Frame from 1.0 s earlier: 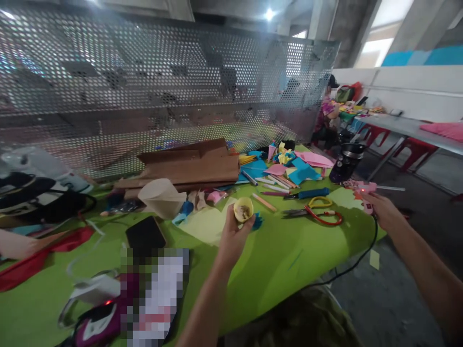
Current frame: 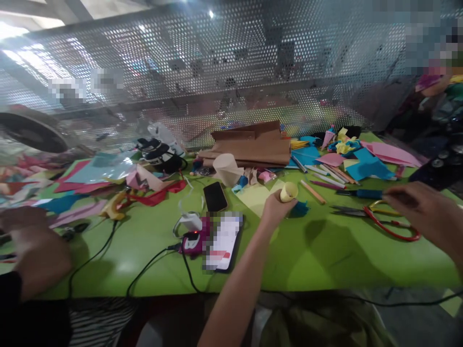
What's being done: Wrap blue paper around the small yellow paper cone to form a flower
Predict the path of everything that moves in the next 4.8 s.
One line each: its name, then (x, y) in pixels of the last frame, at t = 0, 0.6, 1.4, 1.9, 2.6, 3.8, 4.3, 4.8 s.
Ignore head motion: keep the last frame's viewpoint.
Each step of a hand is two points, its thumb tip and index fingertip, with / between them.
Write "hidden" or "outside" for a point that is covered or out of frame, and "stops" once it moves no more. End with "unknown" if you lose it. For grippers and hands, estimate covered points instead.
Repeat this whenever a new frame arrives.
small yellow paper cone: (289, 193) (282, 190) (288, 192) (290, 194) (302, 195) (309, 202) (307, 201) (304, 199)
rolled blue paper petals: (300, 208) (309, 191) (304, 193) (309, 194) (323, 187) (314, 188) (313, 190) (312, 193)
left hand: (299, 201)/(294, 195) (301, 198)/(295, 195) (305, 200)/(297, 197) (307, 197)/(300, 193) (304, 204)/(299, 192) (313, 210)/(309, 202) (317, 208)/(311, 201) (317, 204)/(313, 194)
right hand: (387, 199)/(387, 196) (313, 197)/(310, 183) (308, 200)/(305, 191) (308, 190)/(305, 189) (324, 188)/(324, 189) (315, 191)/(317, 193) (313, 192)/(317, 197) (317, 200)/(311, 199)

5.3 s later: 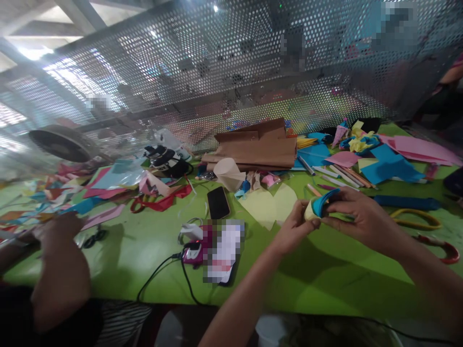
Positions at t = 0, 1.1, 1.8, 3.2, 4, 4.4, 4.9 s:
small yellow paper cone: (310, 212) (308, 220) (306, 223) (307, 209) (307, 210) (308, 211) (309, 213)
left hand: (322, 221)/(316, 210) (314, 213)/(313, 219) (307, 209)/(314, 220) (312, 208)/(312, 214) (312, 210)/(311, 213) (311, 209)/(312, 212) (313, 210)/(312, 219)
right hand: (324, 218)/(315, 217) (330, 217)/(323, 220) (326, 224)/(318, 220) (321, 217)/(319, 221) (321, 217)/(322, 221) (326, 218)/(322, 220) (323, 222)/(323, 226)

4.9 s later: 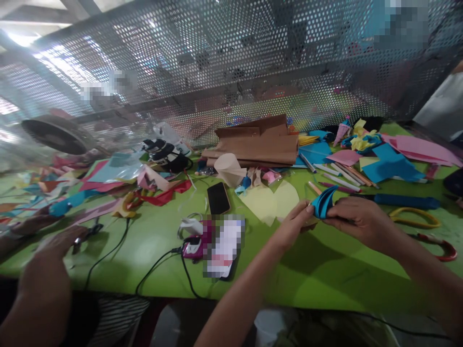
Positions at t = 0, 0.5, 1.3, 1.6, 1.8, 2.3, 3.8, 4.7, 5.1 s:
small yellow paper cone: (311, 209) (310, 219) (307, 205) (310, 208) (307, 206) (308, 206) (310, 208) (311, 208) hidden
left hand: (315, 206)/(313, 215) (312, 204)/(317, 216) (311, 204)/(311, 212) (313, 207)/(313, 215) (311, 204)/(311, 213) (311, 204)/(312, 213) (319, 210)/(315, 205) (315, 206)/(315, 199) (315, 206)/(316, 199)
right hand: (325, 219)/(324, 222) (326, 221)/(324, 223) (331, 212)/(336, 200) (324, 214)/(327, 215) (331, 209)/(332, 202) (329, 211)/(325, 213) (320, 215)/(330, 225) (321, 217)/(326, 222) (321, 215)/(327, 220)

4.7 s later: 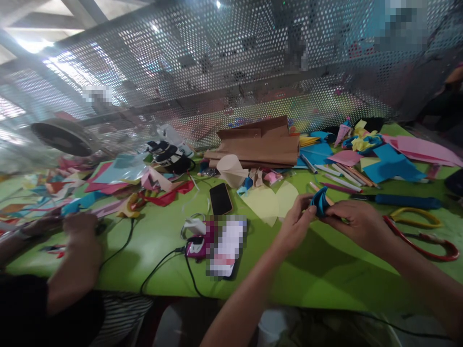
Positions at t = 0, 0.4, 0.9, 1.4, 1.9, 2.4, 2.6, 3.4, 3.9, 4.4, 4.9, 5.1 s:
left hand: (316, 206)/(317, 199) (316, 206)/(317, 199) (317, 205)/(315, 195) (319, 208)/(317, 197) (315, 206)/(315, 197) (316, 206)/(316, 197) (315, 205)/(313, 195) (320, 209)/(317, 195) (322, 213)/(318, 194) (324, 215)/(311, 196) stops
right hand: (323, 217)/(327, 222) (323, 215)/(328, 220) (326, 212)/(319, 204) (321, 213)/(324, 218) (323, 213)/(321, 216) (322, 214)/(323, 216) (323, 215)/(320, 210) (325, 210)/(324, 208) (326, 210)/(326, 211) (328, 209)/(329, 203) (330, 206)/(335, 194) (330, 207)/(326, 199)

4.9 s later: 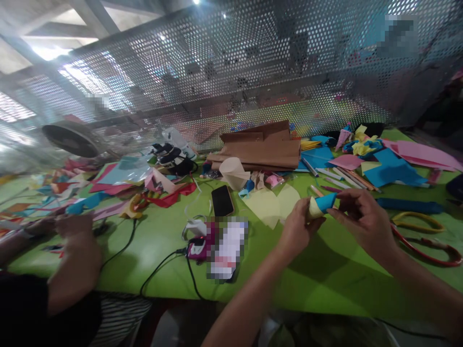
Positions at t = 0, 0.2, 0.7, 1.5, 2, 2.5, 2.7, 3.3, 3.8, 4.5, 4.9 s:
left hand: (325, 218)/(315, 203) (327, 220)/(321, 204) (331, 225)/(324, 205) (317, 210)/(319, 210) (327, 219)/(320, 207) (326, 218)/(319, 208) (326, 216)/(317, 206) (326, 218)/(319, 208) stops
right hand: (331, 209)/(335, 197) (331, 209)/(326, 202) (331, 209)/(326, 203) (332, 205)/(330, 204) (330, 209)/(329, 208) (334, 208)/(331, 207) (332, 208)/(327, 207) (331, 210)/(329, 211) (331, 212)/(326, 214) (329, 218)/(326, 219) (327, 218)/(324, 217)

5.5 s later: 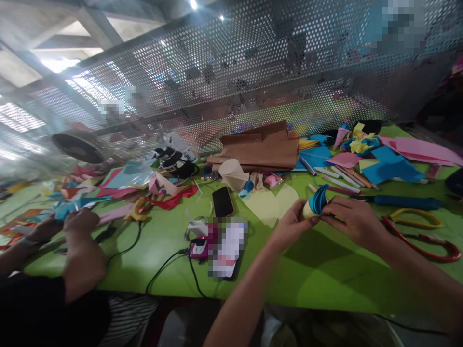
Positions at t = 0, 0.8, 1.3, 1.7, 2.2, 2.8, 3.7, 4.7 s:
small yellow paper cone: (308, 209) (306, 207) (309, 209) (309, 210) (303, 206) (300, 206) (314, 194) (316, 199)
rolled blue paper petals: (318, 200) (314, 196) (318, 199) (318, 201) (310, 197) (305, 197) (312, 176) (316, 183)
left hand: (323, 219)/(316, 205) (318, 215)/(312, 202) (322, 218)/(314, 202) (322, 220)/(316, 207) (315, 215)/(309, 200) (316, 213)/(305, 201) (330, 196)/(316, 188) (321, 199)/(319, 193)
right hand: (322, 215)/(321, 216) (327, 208)/(324, 204) (325, 211)/(323, 211) (327, 212)/(323, 214) (330, 203)/(329, 199) (322, 204)/(318, 194) (313, 211)/(311, 203) (312, 212)/(310, 203)

